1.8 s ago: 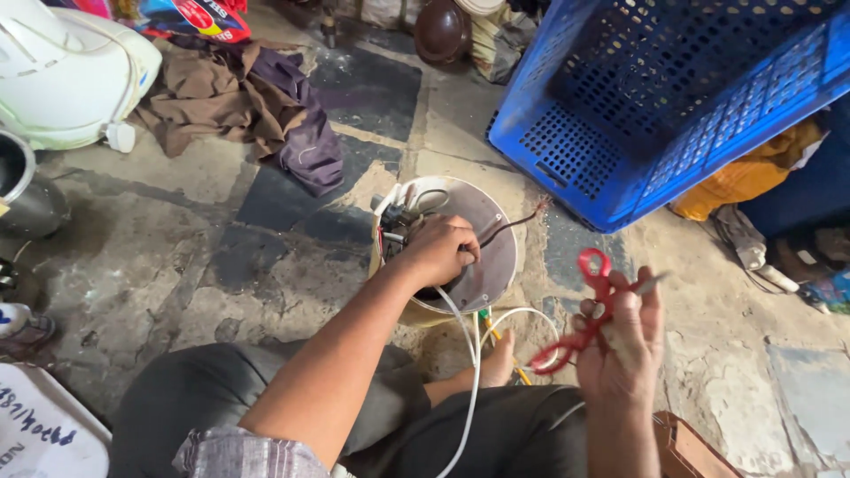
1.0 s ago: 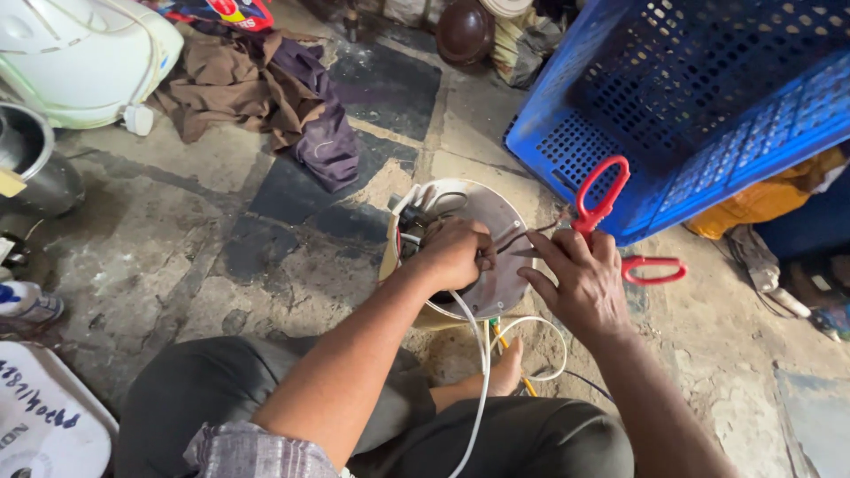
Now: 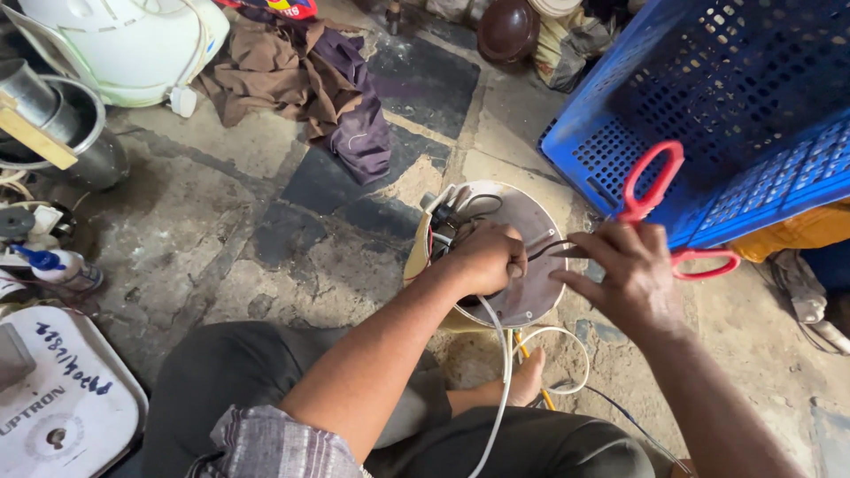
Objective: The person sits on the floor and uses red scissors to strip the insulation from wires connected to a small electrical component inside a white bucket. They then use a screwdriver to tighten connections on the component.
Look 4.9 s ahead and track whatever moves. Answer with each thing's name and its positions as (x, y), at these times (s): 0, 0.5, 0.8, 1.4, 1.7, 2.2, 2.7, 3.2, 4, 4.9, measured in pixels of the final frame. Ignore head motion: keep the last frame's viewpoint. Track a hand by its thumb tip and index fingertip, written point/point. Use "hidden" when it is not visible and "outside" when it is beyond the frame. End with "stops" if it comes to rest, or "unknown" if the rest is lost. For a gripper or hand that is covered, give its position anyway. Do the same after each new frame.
red-handled scissors: (644, 236) (630, 238) (590, 231) (620, 243) (617, 244) (620, 246) (603, 221) (598, 222) (598, 222) (610, 239)
dark wire with frayed copper end: (551, 246) (551, 247) (534, 253) stops
right hand: (555, 279)/(573, 243) (547, 276)/(562, 254) (532, 283)/(535, 255) (539, 277)/(565, 239) (542, 277)/(564, 233) (538, 276)/(561, 236) (527, 278)/(539, 242) (538, 286)/(541, 246) (539, 285)/(551, 249) (544, 268)/(558, 237)

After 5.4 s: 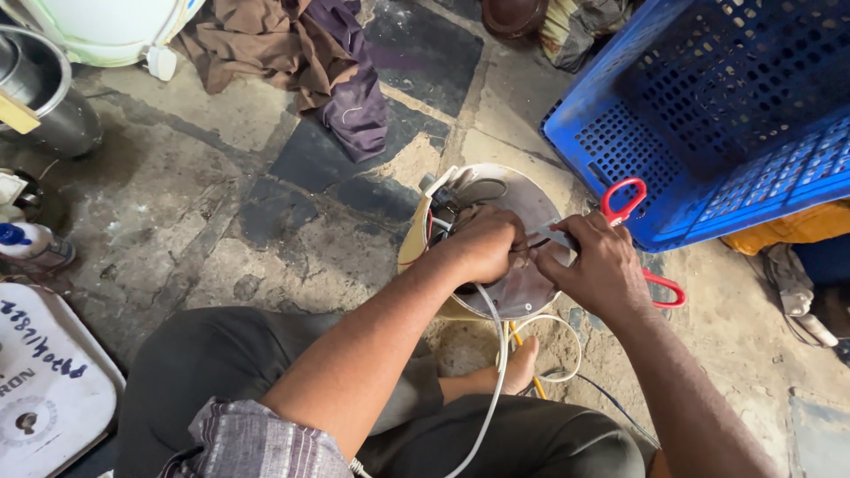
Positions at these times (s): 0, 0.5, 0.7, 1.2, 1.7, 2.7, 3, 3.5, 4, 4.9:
red-handled scissors: (616, 239) (622, 224) (610, 217) (623, 222) (616, 221) (637, 228) (626, 231) (624, 229) (592, 260) (654, 214)
dark wire with frayed copper end: (538, 244) (537, 242) (536, 243) (549, 239) (546, 237) (556, 236) (543, 241) (539, 244) (559, 237) (555, 238)
right hand: (541, 255)/(559, 230) (539, 274)/(558, 232) (537, 277)/(549, 235) (539, 280)/(564, 257) (538, 274)/(558, 249) (545, 282)/(571, 256) (542, 256)/(569, 230) (560, 260)/(557, 231) (554, 294)/(544, 269) (566, 275)/(580, 232)

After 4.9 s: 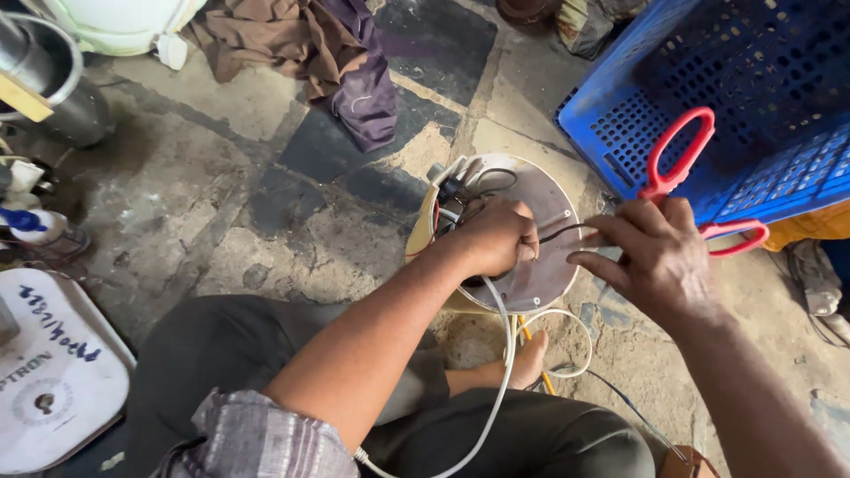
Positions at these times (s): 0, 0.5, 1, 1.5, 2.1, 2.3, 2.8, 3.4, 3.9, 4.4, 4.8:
red-handled scissors: (668, 206) (618, 211) (614, 211) (643, 218) (638, 207) (635, 200) (608, 196) (678, 184) (668, 201) (636, 221) (625, 210)
dark wire with frayed copper end: (563, 230) (545, 234) (545, 235) (546, 237) (545, 236) (544, 235) (538, 235) (562, 228) (562, 230) (552, 234) (543, 239)
right hand: (573, 268)/(589, 224) (546, 267)/(561, 237) (537, 265)/(557, 230) (547, 261)/(572, 225) (548, 256)/(568, 218) (545, 259)/(565, 210) (550, 259)/(543, 221) (574, 266)/(593, 223) (564, 267)/(588, 237) (551, 244)/(575, 221) (551, 253)/(560, 222)

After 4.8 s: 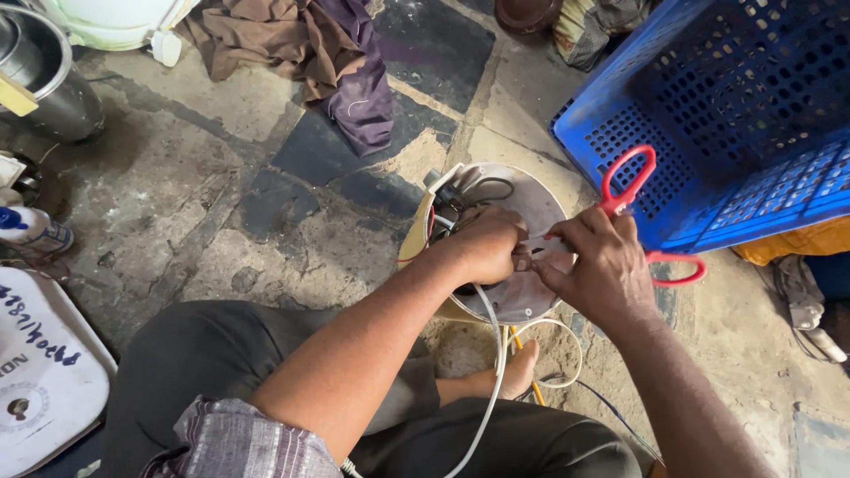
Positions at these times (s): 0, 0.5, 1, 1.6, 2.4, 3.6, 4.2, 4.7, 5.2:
red-handled scissors: (622, 223) (606, 209) (593, 212) (608, 222) (593, 351) (624, 319) (659, 340) (660, 327) (651, 338)
dark wire with frayed copper end: (538, 250) (532, 252) (531, 256) (535, 250) (617, 240) (607, 297) (604, 300) (585, 301) (591, 305)
left hand: (522, 264)/(515, 257) (511, 260)/(518, 260) (508, 257)/(516, 259) (511, 262)/(517, 267) (594, 241)/(602, 215) (615, 298)/(611, 293) (608, 304)/(606, 298) (595, 308)/(599, 297) (598, 314)/(597, 305)
right hand: (546, 265)/(556, 233) (535, 278)/(540, 235) (544, 272)/(537, 242) (532, 279)/(549, 247) (634, 308)/(619, 296) (590, 311)/(607, 287) (622, 319)/(631, 316) (591, 318)/(613, 303) (621, 320)/(633, 318)

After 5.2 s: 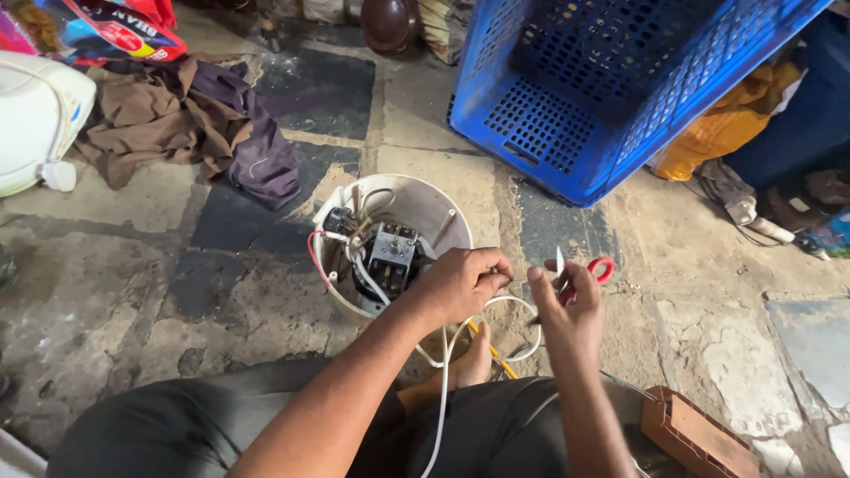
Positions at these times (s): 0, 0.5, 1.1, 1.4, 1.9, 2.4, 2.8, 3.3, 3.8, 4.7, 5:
red-handled scissors: (571, 284) (575, 260) (581, 272) (618, 289) (575, 275) (629, 287) (628, 302) (569, 282) (631, 290) (630, 298) (574, 284)
left hand: (507, 279)/(507, 271) (504, 281)/(511, 272) (510, 295)/(511, 288) (508, 289)/(510, 283) (505, 293)/(507, 285) (509, 292)/(511, 287) (507, 288)/(508, 284) (505, 290)/(507, 284) (507, 291)/(509, 286) (496, 290)/(497, 285) (493, 293)/(496, 288)
right hand: (537, 277)/(553, 271) (504, 293)/(518, 271) (510, 304)/(528, 277) (532, 326)/(571, 292) (499, 306)/(519, 271) (552, 313)/(579, 281) (569, 305)/(585, 295) (499, 308)/(529, 274) (538, 310)/(576, 282) (532, 313)/(562, 295) (513, 280)/(551, 260)

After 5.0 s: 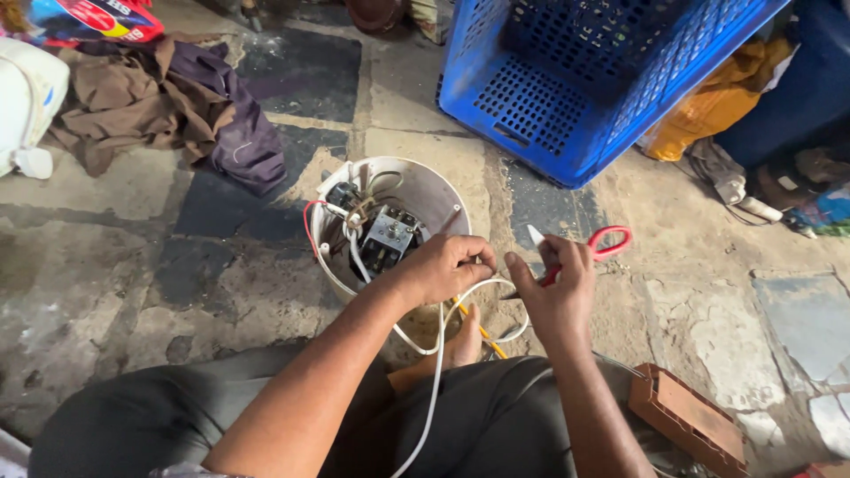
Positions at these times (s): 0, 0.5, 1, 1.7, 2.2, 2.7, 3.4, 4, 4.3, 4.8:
red-handled scissors: (568, 262) (587, 258) (586, 236) (585, 266) (598, 283) (677, 414) (505, 317) (487, 308) stops
dark wire with frayed copper end: (481, 262) (480, 260) (471, 234) (460, 253) (452, 266) (452, 266) (452, 266) (452, 266) (452, 266) (461, 241)
left hand: (488, 272)/(490, 267) (487, 269)/(488, 268) (468, 231)/(485, 231) (512, 237)/(508, 210) (353, 407)/(336, 388) (374, 425)/(354, 406) (339, 319)/(342, 299) (353, 287)/(369, 275) (404, 265)/(404, 261) (366, 269)/(376, 254)
right hand: (508, 258)/(545, 238) (499, 286)/(519, 265) (529, 223)/(522, 204) (546, 244)/(554, 226) (556, 255)/(580, 245) (604, 369)/(629, 346) (474, 313)/(476, 299) (423, 349)/(425, 342) (425, 351)/(424, 336) (396, 270)/(390, 253)

